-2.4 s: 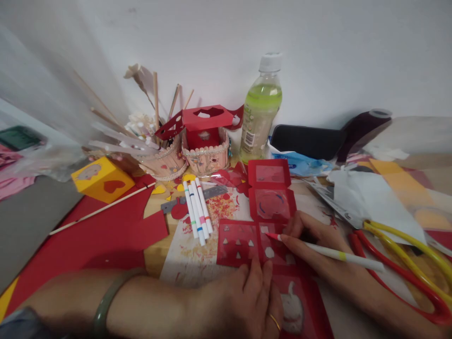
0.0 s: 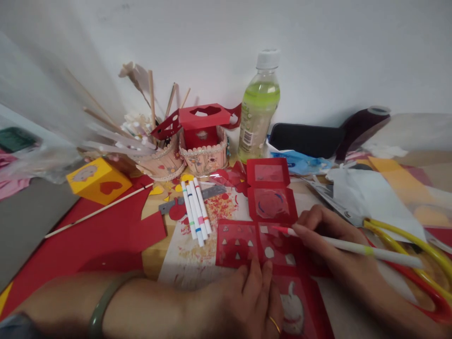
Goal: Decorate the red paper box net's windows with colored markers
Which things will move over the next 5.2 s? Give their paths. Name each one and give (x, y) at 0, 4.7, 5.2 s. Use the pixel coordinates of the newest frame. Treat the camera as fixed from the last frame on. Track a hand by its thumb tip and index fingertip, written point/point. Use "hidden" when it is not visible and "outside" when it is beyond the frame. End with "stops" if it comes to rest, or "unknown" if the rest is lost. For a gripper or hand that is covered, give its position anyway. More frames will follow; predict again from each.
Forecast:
white marker with pink-red tip: (345, 246) (306, 252) (311, 250)
right hand: (292, 223)/(309, 241) (275, 239)/(289, 254) (280, 234)/(292, 250)

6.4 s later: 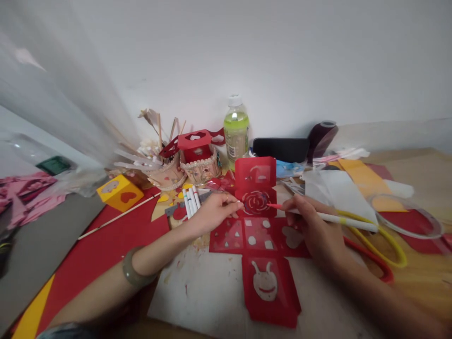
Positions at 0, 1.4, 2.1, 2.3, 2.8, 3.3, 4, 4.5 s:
white marker with pink-red tip: (323, 217) (301, 230) (299, 230) (299, 231) (299, 230) (297, 230) stops
small white marker cap: (240, 204) (243, 214) stops
left hand: (242, 203)/(241, 212) (246, 214)/(248, 215) stops
right hand: (291, 194)/(282, 210) (263, 223)/(276, 228) (264, 222)/(276, 229) (265, 224)/(275, 230) (263, 222)/(274, 229) stops

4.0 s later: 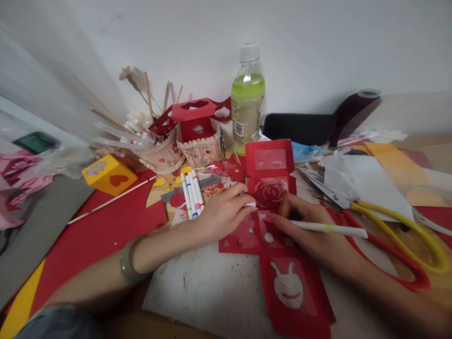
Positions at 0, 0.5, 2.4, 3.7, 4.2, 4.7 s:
red paper box net with cut-out windows: (275, 230) (276, 230) (275, 226) (281, 194) (377, 287) (290, 258)
white marker with pink-red tip: (316, 227) (315, 225) (378, 232) hidden hidden hidden
small white marker cap: (251, 204) (251, 205) (247, 200) (230, 207) hidden hidden
left hand: (253, 205)/(254, 206) (254, 206)/(254, 206) (251, 203)/(254, 203) (233, 204)/(246, 195) (277, 287)/(284, 255) outside
right hand: (271, 213)/(286, 224) (271, 213)/(284, 223) (321, 200)/(348, 227) unknown

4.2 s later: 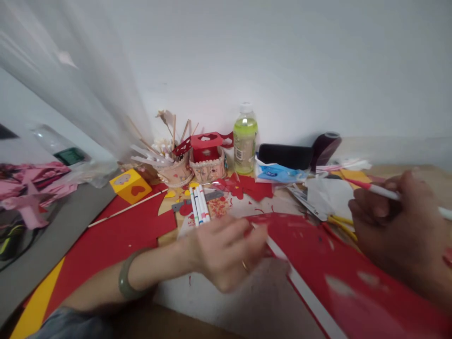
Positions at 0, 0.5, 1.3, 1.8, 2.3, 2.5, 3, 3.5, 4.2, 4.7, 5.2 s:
red paper box net with cut-out windows: (332, 268) (280, 264) (277, 258) (264, 216) (260, 223) (259, 222) (259, 227) stops
white marker with pink-red tip: hidden hidden (416, 207) (422, 205) (361, 212) (350, 217) (320, 260) (308, 269) (300, 267) stops
left hand: (260, 254)/(267, 240) outside/(281, 328) outside/(282, 319) (243, 174)/(245, 186) (244, 194)/(241, 200) (244, 194)/(243, 198) (247, 269)/(246, 262) (246, 293)/(255, 280) stops

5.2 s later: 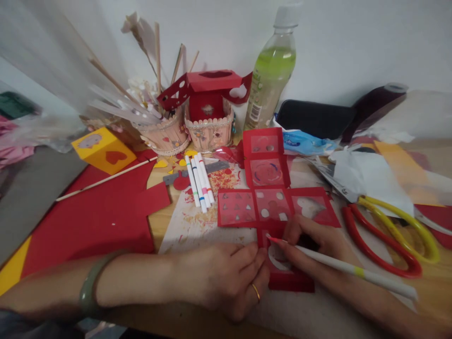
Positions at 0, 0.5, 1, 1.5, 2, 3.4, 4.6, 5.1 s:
white marker with pink-red tip: (340, 266) (340, 265) (342, 265) (344, 264) (349, 267) (345, 266) (354, 258) (367, 246)
left hand: (259, 286)/(268, 268) (258, 285)/(268, 267) (258, 287)/(269, 267) (260, 287)/(270, 266) (258, 289)/(269, 268) (260, 287)/(269, 267) (260, 290)/(269, 269) (257, 299)/(269, 276)
right hand: (278, 240)/(295, 256) (279, 237)/(296, 252) (279, 235)/(295, 250) (281, 237)/(296, 252) (280, 241)/(300, 255) (280, 243)/(298, 256) (286, 232)/(306, 247) (298, 233)/(322, 244)

